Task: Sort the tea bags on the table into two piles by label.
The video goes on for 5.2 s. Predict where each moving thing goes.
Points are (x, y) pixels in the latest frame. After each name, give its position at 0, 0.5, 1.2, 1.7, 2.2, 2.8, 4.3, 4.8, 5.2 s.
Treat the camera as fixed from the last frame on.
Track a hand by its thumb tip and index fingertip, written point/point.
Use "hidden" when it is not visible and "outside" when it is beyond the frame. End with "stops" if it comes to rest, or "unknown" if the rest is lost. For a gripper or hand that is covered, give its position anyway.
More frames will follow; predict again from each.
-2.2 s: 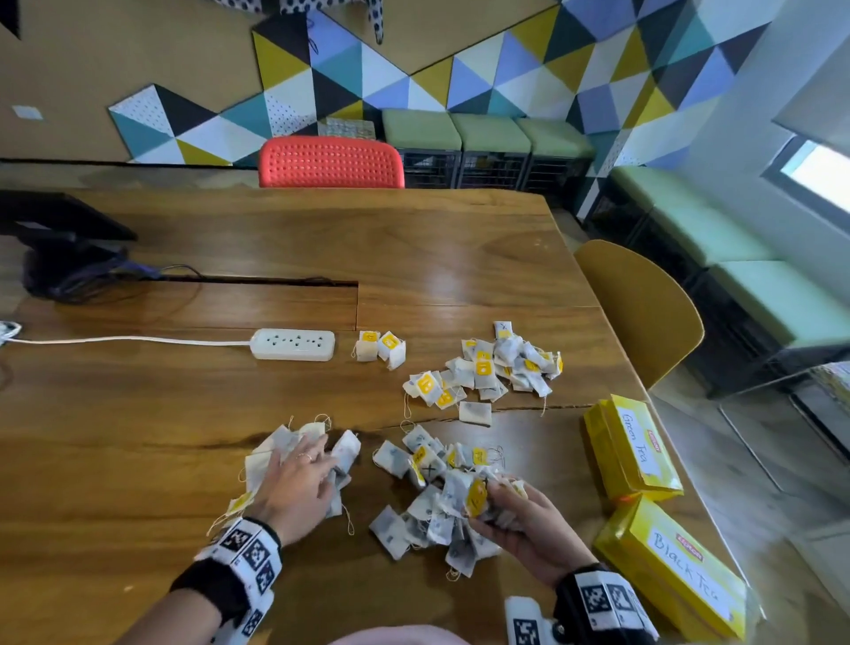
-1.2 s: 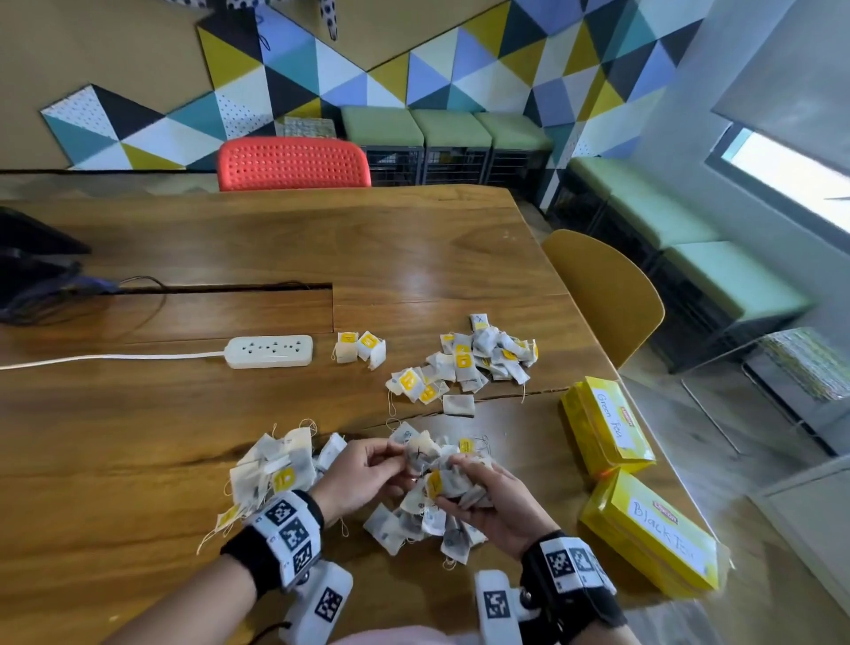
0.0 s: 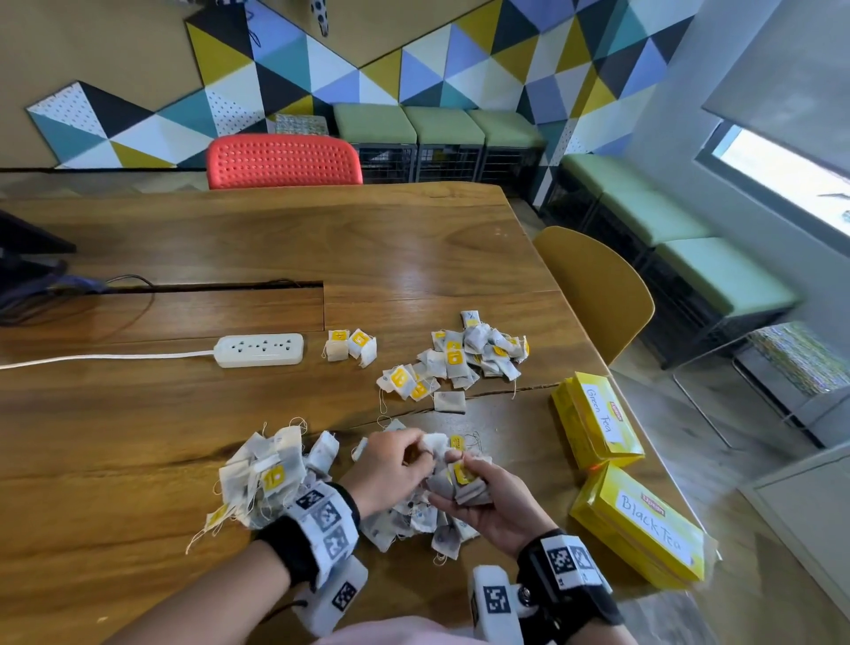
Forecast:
bunch of tea bags: (460, 479) (460, 484) (460, 478) (464, 472) (462, 469) (455, 455) (458, 457) (451, 471) (456, 484)
white tea bag: (432, 446) (389, 454) (400, 453) hidden hidden hidden hidden hidden hidden
tea bag with yellow tag: hidden hidden hidden hidden (427, 441) (436, 456) (399, 444) (398, 438) (398, 432)
left hand: (431, 453)/(424, 465) (392, 451)/(404, 446) (420, 457)/(427, 433) (478, 483)/(471, 472) (414, 425)/(432, 421) (469, 463)/(468, 463) (412, 459)/(410, 440) (438, 454)/(437, 449) (389, 429)/(400, 422)
right hand: (460, 457)/(443, 461) (459, 460)/(444, 461) (464, 448)/(439, 456) (474, 436)/(434, 452) (469, 433)/(433, 452) (478, 426)/(433, 444) (460, 460)/(443, 444) (452, 451)/(438, 464) (447, 471)/(440, 450)

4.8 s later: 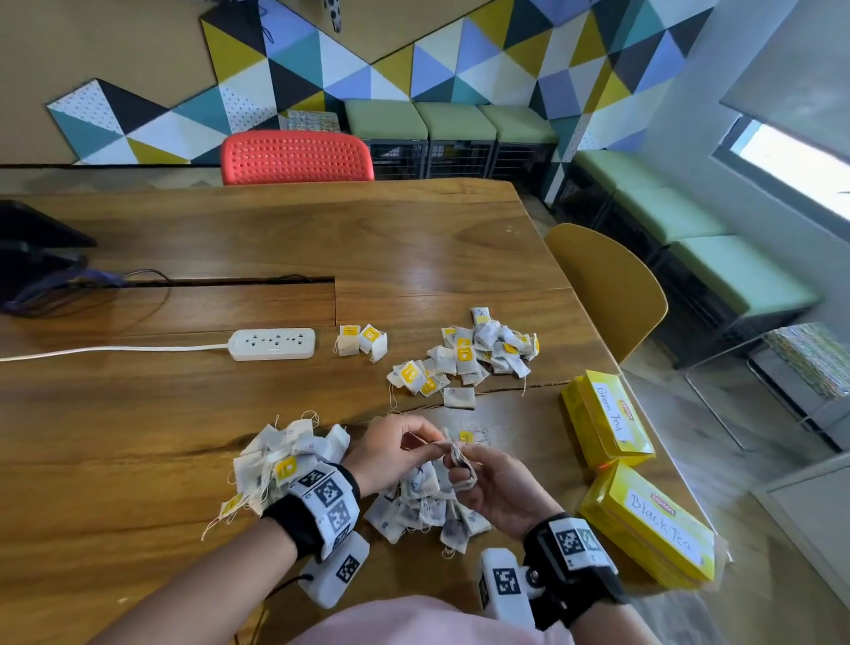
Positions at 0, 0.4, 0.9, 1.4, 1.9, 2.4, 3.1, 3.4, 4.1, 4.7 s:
bunch of tea bags: (461, 465) (466, 479) (475, 470) (428, 477) (283, 445) hidden hidden hidden hidden hidden
tea bag with yellow tag: (409, 432) (408, 426) (408, 452) (404, 468) hidden hidden hidden hidden hidden hidden
small bunch of yellow-tagged tea bags: (361, 340) (361, 340) (361, 340) (361, 340) (361, 340) (361, 340) (361, 340) (361, 340) (358, 358) (374, 431)
left hand: (448, 448)/(447, 443) (400, 423)/(410, 416) (391, 456)/(406, 451) (400, 476)/(411, 462) (204, 503)/(203, 483) (226, 498)/(226, 484) (240, 484)/(243, 467) (238, 500)/(240, 483) (243, 494)/(243, 479) (308, 426)/(309, 412)
right hand: (461, 446)/(447, 459) (457, 465)/(450, 445) (486, 428)/(450, 430) (411, 456)/(401, 458) (290, 455)/(279, 448) (361, 371)/(358, 367) (422, 484)/(407, 459) (378, 385)/(379, 373) (375, 364)/(361, 363) (365, 429)/(360, 423)

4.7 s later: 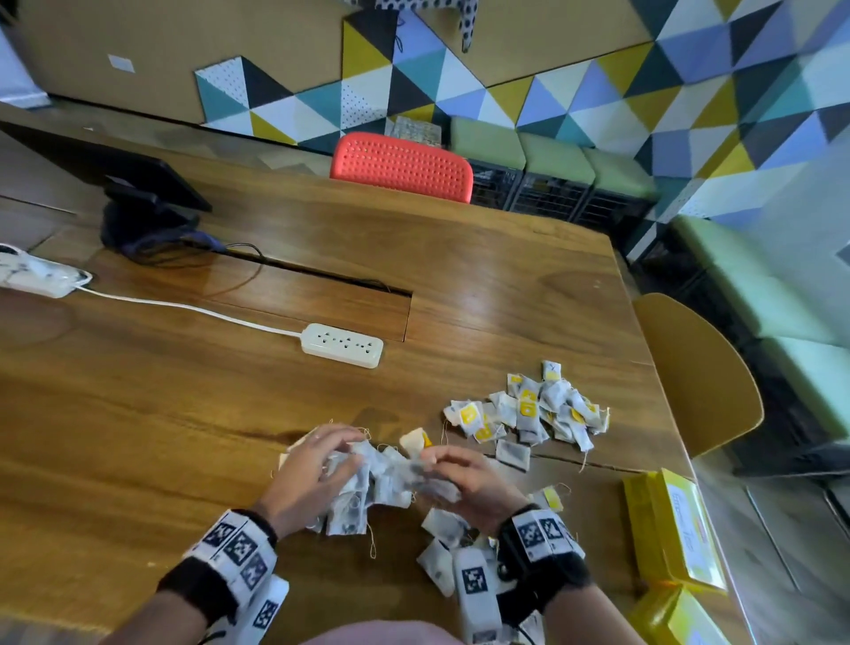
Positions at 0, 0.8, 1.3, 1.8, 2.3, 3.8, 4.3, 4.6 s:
small bunch of yellow-tagged tea bags: (428, 472) (446, 524) (480, 519) (456, 489) hidden hidden hidden hidden
tea bag with yellow tag: hidden hidden hidden hidden hidden (457, 519) (445, 495) (442, 473)
left hand: (370, 452)/(372, 436) (386, 460)/(383, 467) (393, 464)/(395, 435) (422, 478)/(426, 480) (399, 477)/(391, 474) (450, 507)/(447, 494) (447, 510)/(457, 485) (435, 463)/(443, 482)
right hand: (421, 470)/(419, 462) (424, 506)/(419, 479) (468, 506)/(462, 486) (454, 516)/(455, 483) (450, 521)/(457, 496) (486, 553)/(481, 502) (504, 534)/(495, 527) (495, 537)/(485, 522)

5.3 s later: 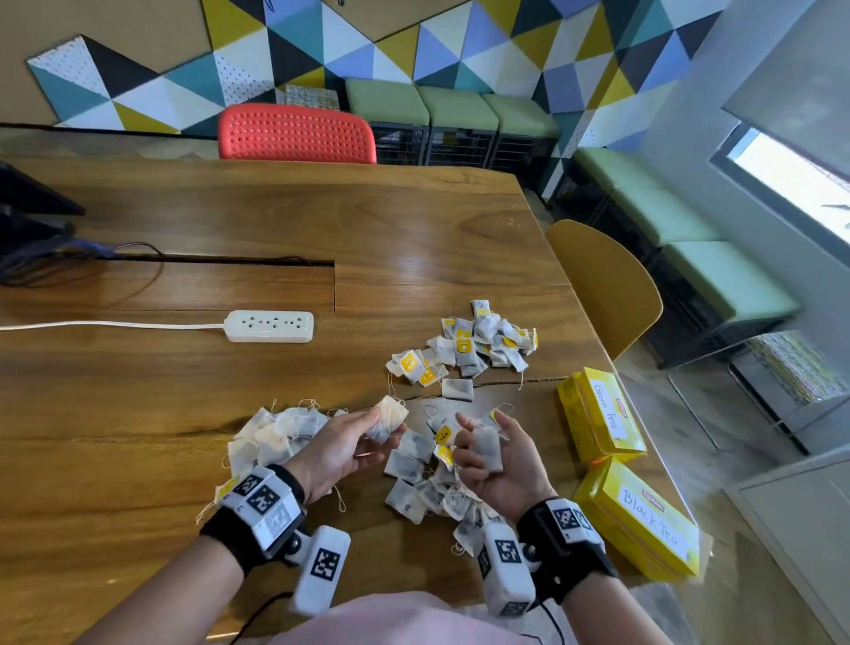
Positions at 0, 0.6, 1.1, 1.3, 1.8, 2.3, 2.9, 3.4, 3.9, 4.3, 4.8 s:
tea bag with yellow tag: (386, 418) (391, 426) (372, 433) (323, 414) hidden hidden hidden hidden hidden hidden hidden
tangled bunch of tea bags: hidden (492, 329) (492, 329) (492, 329) (481, 312) (487, 306) (545, 311) (445, 366) (423, 400) stops
left hand: (379, 410)/(403, 422) (384, 417)/(405, 434) (369, 408)/(385, 427) (334, 411)/(331, 416) (294, 419)/(286, 398) (274, 412)/(271, 397) (338, 381)/(332, 364) (428, 362)/(421, 351) (419, 401)/(421, 381) (393, 380)/(383, 393) (385, 408)/(386, 376)
right hand: (481, 407)/(456, 418) (471, 426)/(443, 443) (383, 414)/(383, 392) (438, 369)/(434, 370) (445, 331)/(464, 315) (485, 313)/(498, 302) (539, 309)/(541, 316) (442, 362)/(426, 367) (406, 376)/(397, 383) (406, 388)/(404, 378) (410, 385)/(405, 378)

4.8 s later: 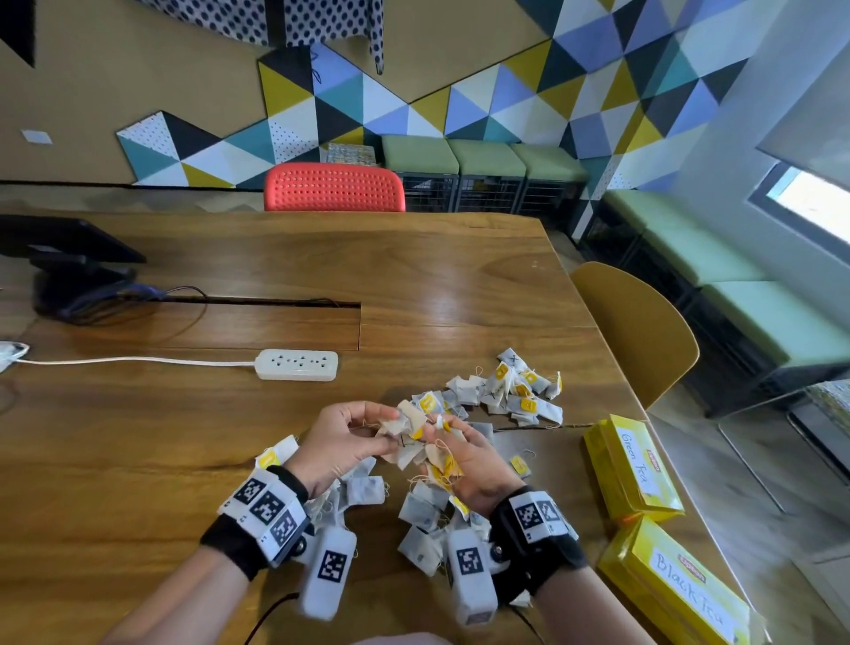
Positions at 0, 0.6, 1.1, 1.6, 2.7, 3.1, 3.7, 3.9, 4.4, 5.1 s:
tangled bunch of tea bags: (433, 448) (458, 441) (511, 455) (524, 483) (530, 511) (535, 510) (517, 507) (512, 506) (492, 501) (522, 520)
tea bag marked with X: (394, 427) (395, 442) (388, 432) (409, 439) hidden hidden hidden hidden hidden hidden
white tea bag: hidden hidden hidden hidden hidden (484, 484) (430, 484) (362, 473) hidden hidden
tea bag with yellow tag: hidden hidden hidden hidden hidden hidden (490, 487) (479, 482) (443, 465) (390, 489)
left hand: (397, 450)/(399, 418) (385, 441)/(392, 410) (395, 432)/(394, 414) (413, 447)/(419, 429) (484, 478)/(482, 471) (477, 498)/(472, 478) (421, 475)/(419, 454) (349, 467)/(361, 457) (431, 450)/(439, 448) (392, 478)/(405, 486)
right hand: (422, 428)/(419, 420) (450, 423)/(437, 421) (507, 445)/(496, 441) (513, 465)/(506, 467) (516, 498)/(509, 493) (508, 491)/(500, 486) (498, 488)/(488, 482) (488, 486)/(482, 481) (469, 478)/(469, 475) (503, 495)/(506, 498)

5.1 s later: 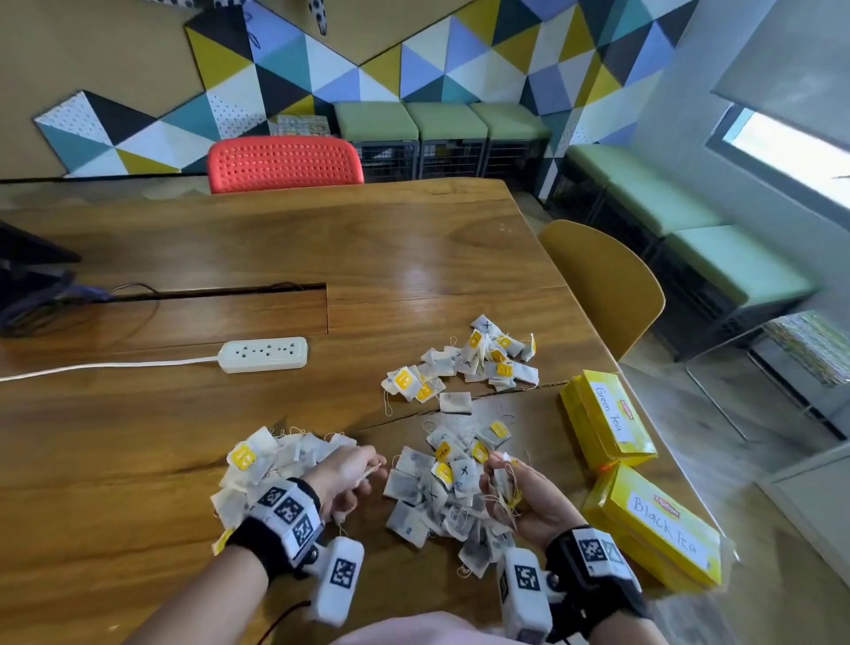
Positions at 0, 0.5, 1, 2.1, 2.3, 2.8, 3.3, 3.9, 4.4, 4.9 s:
tangled bunch of tea bags: (503, 484) (485, 477) (480, 477) (446, 477) (450, 477) (458, 480) (444, 482) (449, 471) (463, 477) (439, 459)
tea bag with yellow tag: (371, 469) (312, 458) (312, 458) (312, 458) (312, 458) hidden hidden hidden hidden hidden
white tea bag: hidden hidden hidden (412, 434) (413, 440) (376, 449) (376, 453) (342, 424) (342, 424) hidden
tea bag with yellow B tag: hidden hidden hidden hidden hidden hidden hidden (430, 461) (394, 444) (393, 426)
left hand: (373, 459)/(387, 464) (455, 482)/(466, 454) (458, 465)/(462, 463) (413, 453)/(399, 424) (417, 467)/(406, 430) (371, 450)/(379, 426) (373, 458)/(376, 447) (430, 455)/(431, 445) (384, 440)/(397, 431) (382, 432)/(395, 414)
right hand: (484, 461)/(488, 464) (477, 450)/(463, 461) (471, 456)/(445, 462) (421, 452)/(427, 450) (426, 451)/(430, 452) (446, 464)/(448, 458) (421, 463)/(425, 459) (431, 453)/(414, 457) (443, 444)/(437, 443) (426, 445)/(410, 436)

